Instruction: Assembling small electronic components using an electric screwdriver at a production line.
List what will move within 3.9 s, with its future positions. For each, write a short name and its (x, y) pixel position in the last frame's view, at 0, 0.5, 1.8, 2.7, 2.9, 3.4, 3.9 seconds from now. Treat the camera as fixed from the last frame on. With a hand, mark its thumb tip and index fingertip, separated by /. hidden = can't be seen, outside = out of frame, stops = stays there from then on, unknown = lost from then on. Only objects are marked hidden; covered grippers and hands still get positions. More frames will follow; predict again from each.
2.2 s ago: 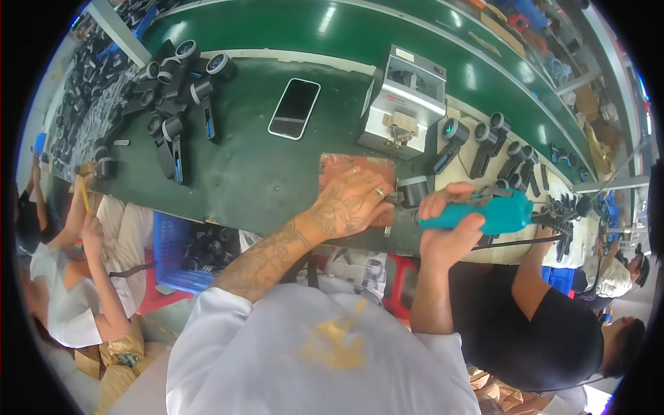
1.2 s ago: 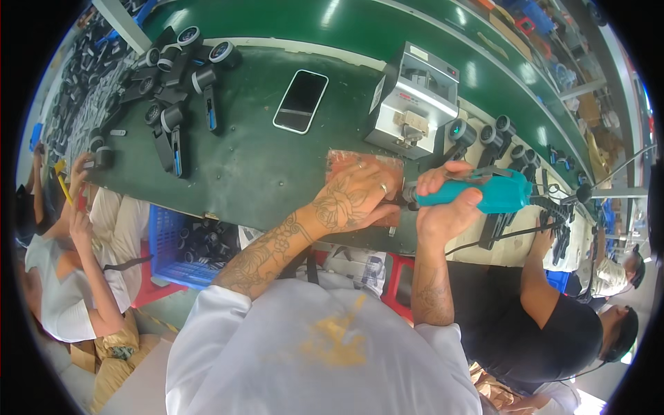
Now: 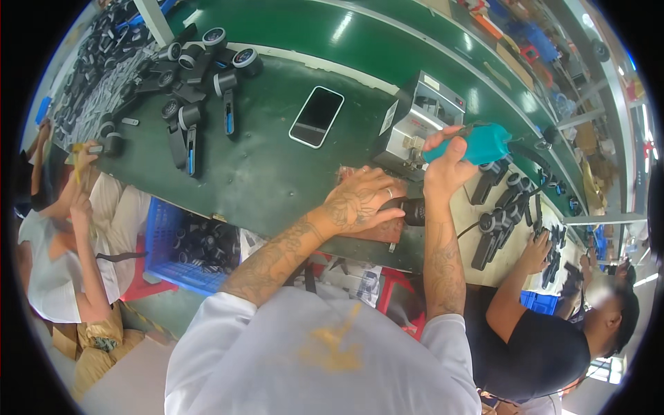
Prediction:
teal electric screwdriver: (469, 146) (476, 180) (468, 144) (467, 204) (458, 196) (464, 272) (462, 282)
black handheld fan: (399, 209) (401, 206) (401, 205) (399, 201) (390, 199) (186, 105) (161, 86)
left hand: (399, 216)/(402, 195) (398, 215)/(403, 192) (393, 208)/(402, 190) (393, 207)/(402, 192) (391, 208)/(397, 191) (212, 124)/(200, 113) (460, 183)/(457, 171)
right hand: (460, 138)/(446, 130) (469, 172)/(449, 159) (454, 133)/(442, 131) (453, 198)/(439, 190) (448, 193)/(433, 187) (466, 286)/(439, 253) (456, 297)/(439, 264)

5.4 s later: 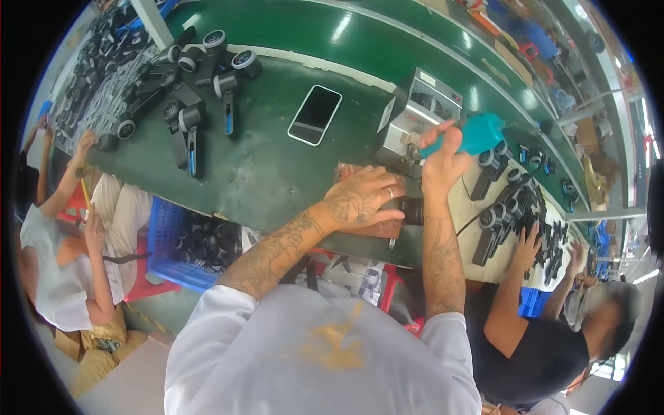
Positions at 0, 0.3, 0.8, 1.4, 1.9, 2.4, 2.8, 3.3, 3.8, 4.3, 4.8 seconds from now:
teal electric screwdriver: (467, 137) (478, 172) (467, 178) (471, 138) (482, 184) (469, 197) (462, 191) (458, 266) (461, 286) (480, 281) (483, 273)
black handheld fan with green light: (398, 207) (400, 203) (397, 203) (400, 201) (399, 200) (400, 200) (394, 200) (160, 109) (141, 86) stops
black handheld fan: (485, 236) (485, 236) (485, 236) (485, 236) (485, 236) (485, 236) (485, 236) (485, 236) (490, 227) (473, 213) (459, 214)
left hand: (398, 219)/(401, 194) (397, 214)/(400, 187) (396, 215)/(396, 188) (396, 206)/(399, 186) (394, 204)/(399, 187) (393, 207)/(399, 189) (393, 208)/(397, 192) (193, 105)/(183, 95) (493, 249)/(486, 230) (465, 224)/(468, 208) (449, 225)/(449, 212)
right hand: (455, 129)/(439, 127) (468, 164)/(449, 155) (451, 172)/(438, 169) (459, 127)/(445, 123) (474, 177)/(451, 164) (458, 193)/(441, 182) (453, 187)/(436, 180) (448, 276)/(438, 249) (445, 299)/(438, 268) (473, 293)/(457, 265) (481, 280)/(460, 253)

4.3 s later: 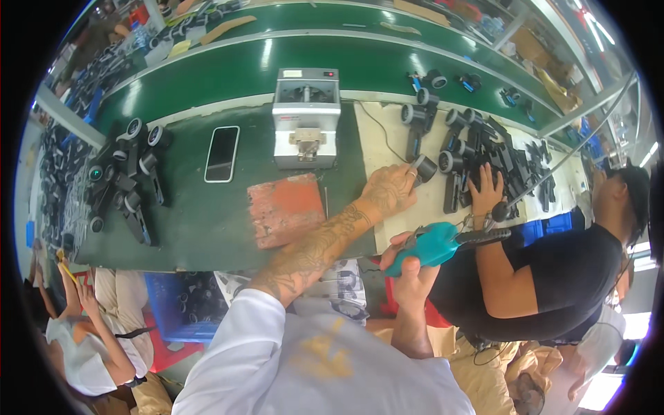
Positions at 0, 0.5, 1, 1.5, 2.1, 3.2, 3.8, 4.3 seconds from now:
teal electric screwdriver: (425, 248) (422, 239) (347, 107) (317, 116) (353, 141) (333, 108) (360, 158) (350, 166)
black handheld fan: (413, 176) (380, 186) (314, 208) (298, 197) (309, 198) (308, 197) stops
left hand: (412, 191)/(410, 173) (379, 201)/(375, 188) (316, 214)/(316, 193) (306, 210)/(304, 185) (315, 210)/(311, 186) (309, 204)/(312, 182) stops
right hand: (413, 266)/(398, 239) (413, 248)/(394, 226) (324, 109)/(321, 102) (297, 121)/(296, 126) (331, 145)/(326, 137) (312, 107)/(312, 113) (341, 161)/(335, 153) (317, 174)/(318, 178)

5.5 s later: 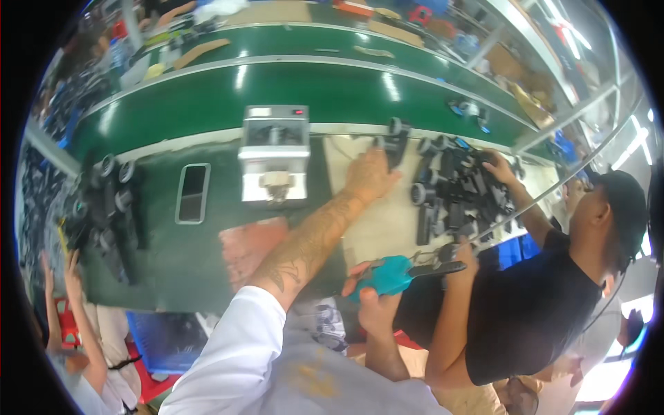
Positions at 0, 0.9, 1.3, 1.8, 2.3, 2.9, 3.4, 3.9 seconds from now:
teal electric screwdriver: (382, 278) (389, 234) (355, 199) (370, 199) (354, 198) (361, 191) (347, 172) (303, 159)
black handheld fan: (386, 156) (288, 238) (276, 241) (290, 237) (292, 239) (290, 239) (286, 240) (277, 245)
left hand: (396, 172)/(381, 158) (293, 258)/(289, 240) (280, 257)/(279, 234) (285, 266)/(281, 240) (286, 268)/(282, 242) (285, 265)/(281, 238) (290, 252)/(285, 229) (290, 254)/(284, 229)
right hand: (362, 290)/(360, 267) (404, 242)/(372, 214) (341, 216)/(321, 184) (354, 202)/(341, 196) (329, 201)/(332, 186) (340, 190)/(336, 185) (323, 180)/(315, 159) (278, 164)/(279, 157)

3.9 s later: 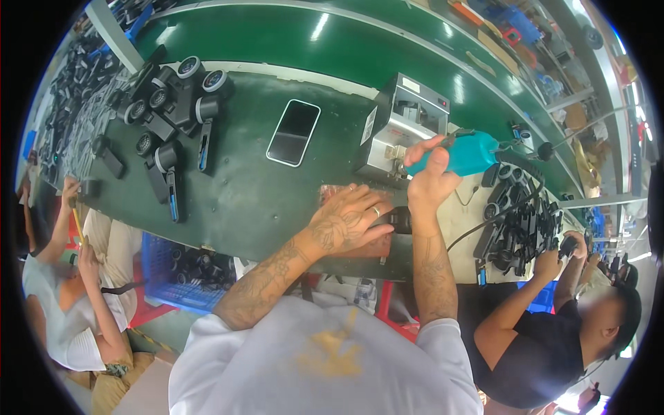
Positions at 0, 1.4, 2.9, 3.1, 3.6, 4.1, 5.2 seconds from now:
teal electric screwdriver: (460, 156) (460, 181) (459, 214) (460, 220) (458, 275) (462, 284) (479, 255)
black handheld fan: (388, 219) (387, 217) (387, 214) (392, 229) (160, 134) hidden hidden
black handheld fan: (494, 157) (494, 157) (494, 157) (494, 157) (494, 157) (494, 160) (399, 236)
left hand: (388, 230)/(391, 204) (386, 227)/(389, 201) (382, 220)/(388, 201) (381, 241)/(389, 225) (181, 125)/(166, 108) (499, 178)/(488, 158) (384, 247)/(391, 229)
right hand: (441, 150)/(430, 140) (449, 176)/(432, 168) (442, 211)/(426, 202) (459, 222)/(438, 207) (451, 290)/(429, 257) (448, 292)/(443, 269) (475, 264)/(450, 223)

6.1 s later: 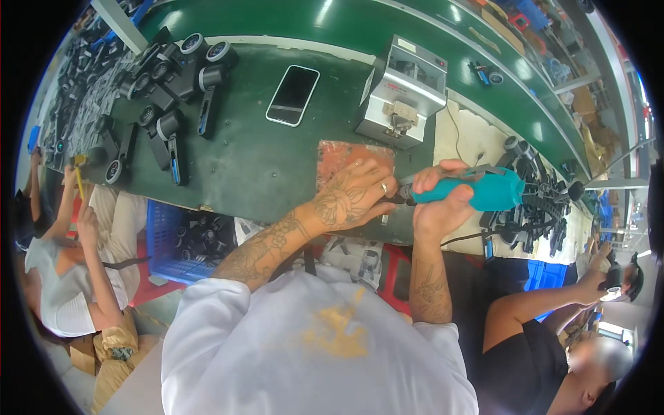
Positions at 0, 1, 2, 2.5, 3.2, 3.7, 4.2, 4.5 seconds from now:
teal electric screwdriver: (474, 191) (479, 119) (460, 144) (459, 133) (469, 144) (474, 169) (460, 166) (476, 194)
black handheld fan: (397, 196) (392, 186) (387, 176) (386, 174) (387, 175) (389, 175) (385, 171) (389, 197)
left hand: (391, 210)/(388, 191) (387, 194)/(389, 170) (386, 188)/(389, 163) (385, 185)/(389, 162) (383, 180)/(390, 160) (384, 182)/(391, 163) (380, 179)/(388, 162) (375, 205)/(381, 186)
right hand: (470, 196)/(445, 162) (470, 116)/(447, 102) (447, 139)/(430, 133) (445, 125)/(430, 122) (455, 131)/(436, 124) (464, 163)/(443, 147) (447, 162)/(427, 158) (477, 192)/(450, 171)

